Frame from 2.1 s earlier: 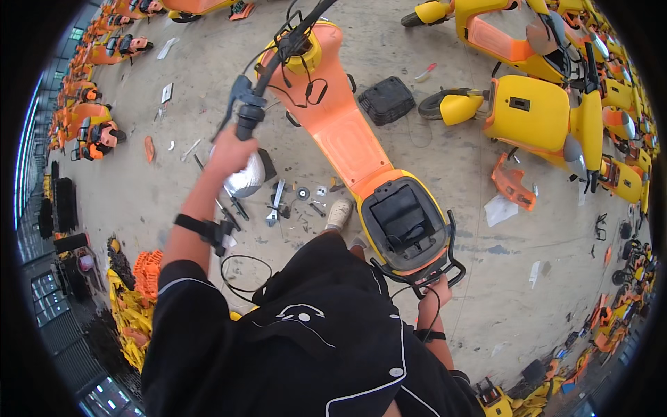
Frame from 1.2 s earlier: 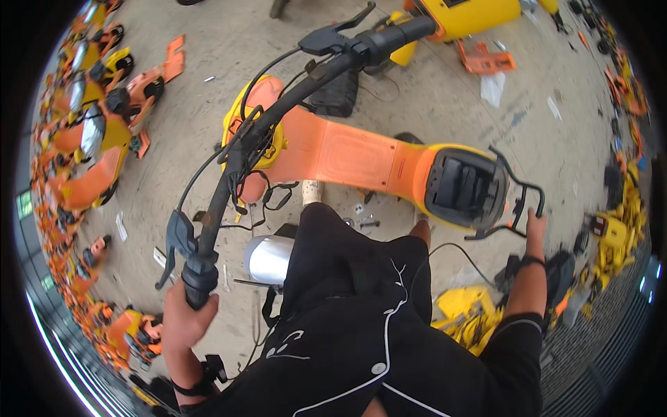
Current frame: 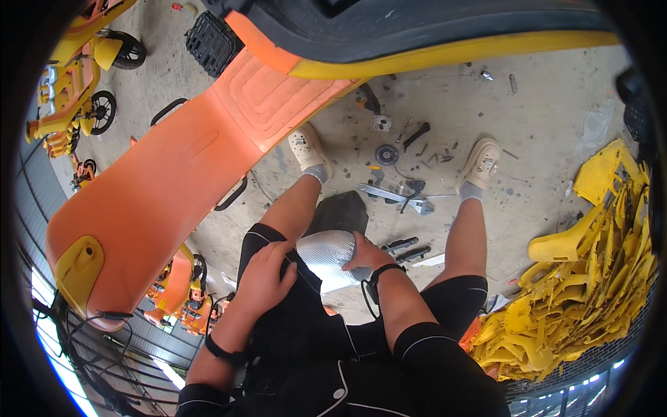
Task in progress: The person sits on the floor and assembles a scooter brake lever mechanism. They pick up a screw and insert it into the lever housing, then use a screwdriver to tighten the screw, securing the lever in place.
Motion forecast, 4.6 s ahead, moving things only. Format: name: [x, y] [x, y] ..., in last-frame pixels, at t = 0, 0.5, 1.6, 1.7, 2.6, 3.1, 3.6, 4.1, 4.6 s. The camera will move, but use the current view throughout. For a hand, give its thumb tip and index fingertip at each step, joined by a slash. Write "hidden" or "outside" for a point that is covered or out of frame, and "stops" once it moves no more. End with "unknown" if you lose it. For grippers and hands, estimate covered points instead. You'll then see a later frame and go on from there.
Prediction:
black stool with silver cushion: [333, 242] [339, 242] [339, 245] [338, 244] [371, 234] [390, 234] [364, 249] [357, 240] [366, 242]
left hand: [295, 266]/[292, 244] [323, 263]/[329, 235] [320, 254]/[327, 233] [318, 257]/[327, 237] [355, 241]/[362, 220] [377, 243]/[383, 223] [339, 261]/[343, 251] [331, 237]/[330, 235] [441, 204]/[440, 190]
right hand: [347, 269]/[357, 230] [343, 269]/[349, 240] [337, 262]/[341, 237] [339, 260]/[342, 239] [380, 237]/[378, 223] [406, 232]/[402, 220] [364, 259]/[367, 250] [352, 248]/[357, 254] [361, 227]/[368, 217]

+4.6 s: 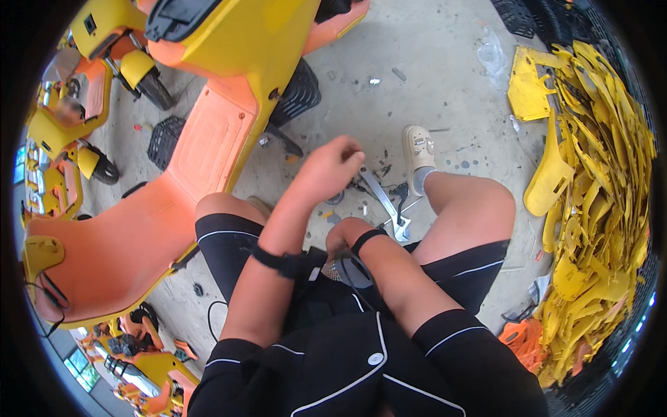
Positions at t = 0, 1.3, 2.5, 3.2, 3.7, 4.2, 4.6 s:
black stool with silver cushion: [339, 271] [359, 287] stops
silver adjustable wrench: [384, 202] [376, 190] [375, 168] stops
black brake lever with housing and wire: hidden [396, 192] [395, 194] [401, 163] [400, 134] [407, 160] [379, 158]
left hand: [360, 157]/[356, 152] [357, 224]/[356, 206] [382, 238]/[382, 220] [386, 226]/[385, 210] [358, 101]/[352, 98] [401, 128]/[410, 131] [365, 128]/[378, 133]
right hand: [330, 263]/[338, 256] [396, 202]/[393, 205] [402, 207]/[401, 225] [392, 175]/[394, 181] [424, 164]/[429, 162] [443, 183]/[449, 173] [410, 170]/[414, 163]

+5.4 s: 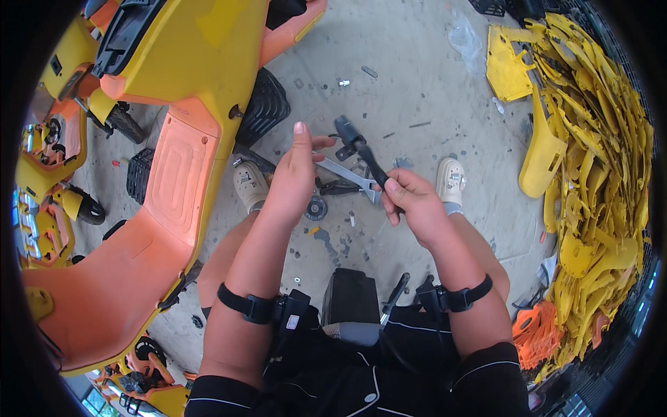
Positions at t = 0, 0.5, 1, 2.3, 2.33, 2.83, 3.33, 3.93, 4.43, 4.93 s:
silver adjustable wrench: [351, 177] [351, 177] [351, 177] [351, 177] [351, 177] [351, 177] [351, 177] [360, 154] [362, 143] [361, 149]
black brake lever with housing and wire: [362, 148] [382, 138] [381, 149] [367, 148] [366, 149] [320, 139] [308, 167] [318, 173] [324, 179] [339, 176]
left hand: [301, 124]/[328, 148] [362, 151]/[351, 125] [371, 157]/[358, 125] [384, 157]/[347, 129] [382, 156]/[346, 129] [338, 124]/[297, 113] [307, 138]/[295, 132] [331, 162]/[306, 148] [344, 181]/[309, 158] [361, 182]/[323, 155]
right hand: [388, 180]/[378, 189] [406, 176]/[392, 193] [386, 182]/[368, 195] [377, 185]/[378, 179] [375, 186]/[376, 181] [394, 190]/[398, 189] [375, 209]/[385, 200] [370, 195]/[374, 181] [388, 153]/[387, 140] [352, 192]/[358, 189]

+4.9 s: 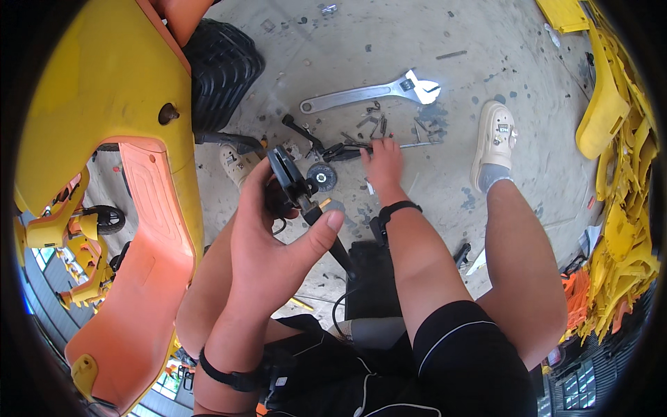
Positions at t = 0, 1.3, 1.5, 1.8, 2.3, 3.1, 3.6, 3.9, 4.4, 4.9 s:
black brake lever with housing and wire: [304, 203] [333, 213] [336, 211] [335, 213] [338, 216] [357, 228] [359, 226] [354, 225] [340, 220] [326, 188]
black-handled screwdriver: [367, 152] [374, 173] stops
small metal hex key: hidden [421, 125] [421, 125] [421, 125] [421, 125] [421, 125] [420, 121] [414, 122] [427, 86] hidden
left hand: [341, 216]/[281, 160] [362, 236]/[309, 173] [363, 236]/[312, 172] [363, 236]/[313, 176] [366, 237]/[317, 179] [379, 251]/[339, 192] [381, 249]/[341, 190] [377, 249]/[337, 190] [366, 242]/[325, 185] [354, 214]/[310, 149]
right hand: [367, 149]/[375, 144] [379, 135]/[390, 138] [376, 128]/[389, 130] [376, 128]/[385, 129] [388, 132]/[395, 133] [416, 133]/[420, 138] [413, 123]/[421, 124] [409, 126]/[415, 126] [418, 85]/[424, 86] [410, 74]/[415, 75]

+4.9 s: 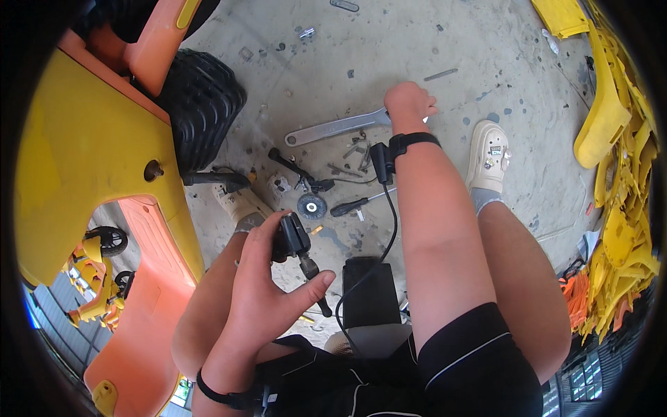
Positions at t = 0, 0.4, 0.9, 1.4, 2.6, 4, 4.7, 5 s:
black brake lever with housing and wire: [302, 255] [302, 258] [310, 277] [313, 271] [200, 356] [293, 323] [293, 297] [309, 321]
small metal hex key: hidden hidden hidden hidden hidden [312, 380] [311, 359] [314, 351]
left hand: [329, 278]/[285, 216] [326, 281]/[284, 217] [332, 297]/[297, 243] [333, 291]/[297, 235] [142, 362]/[219, 303] [282, 329]/[304, 267] [280, 275]/[319, 270] [334, 351]/[320, 276]
right hand: [396, 96]/[402, 96] [383, 95]/[387, 92] [385, 101]/[389, 93] [381, 101]/[382, 97] outside/[300, 388] [342, 334]/[348, 316] [352, 318]/[347, 310] [346, 318]/[349, 306]

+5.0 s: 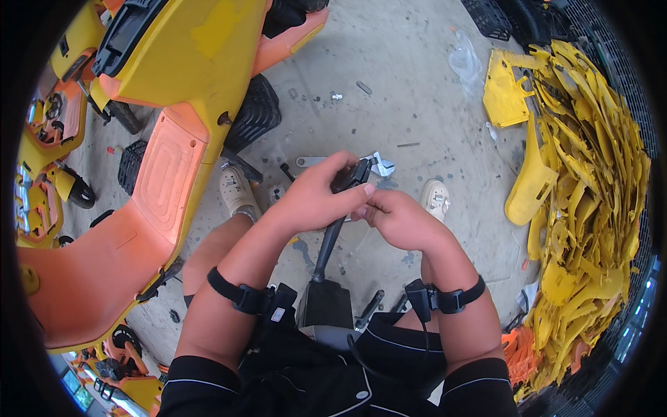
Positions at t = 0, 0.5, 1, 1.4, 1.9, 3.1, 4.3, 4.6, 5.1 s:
black brake lever with housing and wire: [347, 193] [336, 207] [355, 188] [362, 208] [360, 206] [366, 192] [367, 168] [356, 154] [367, 163]
small metal hex key: [354, 197] [353, 201] hidden hidden hidden hidden hidden [365, 167] hidden
left hand: [371, 187]/[355, 174] [351, 166]/[349, 201] [363, 198]/[351, 161] [365, 242]/[367, 164] [355, 224]/[359, 167] [357, 198]/[360, 171] [356, 171]/[352, 157] [348, 157]/[363, 173] [358, 168]/[351, 153]
right hand: [361, 208]/[359, 211] [371, 213]/[370, 209] [365, 203]/[368, 206] [374, 229]/[366, 232] [370, 222]/[371, 220] [380, 207]/[379, 206] [371, 185]/[368, 176] [369, 174]/[369, 165] [375, 179]/[373, 172]

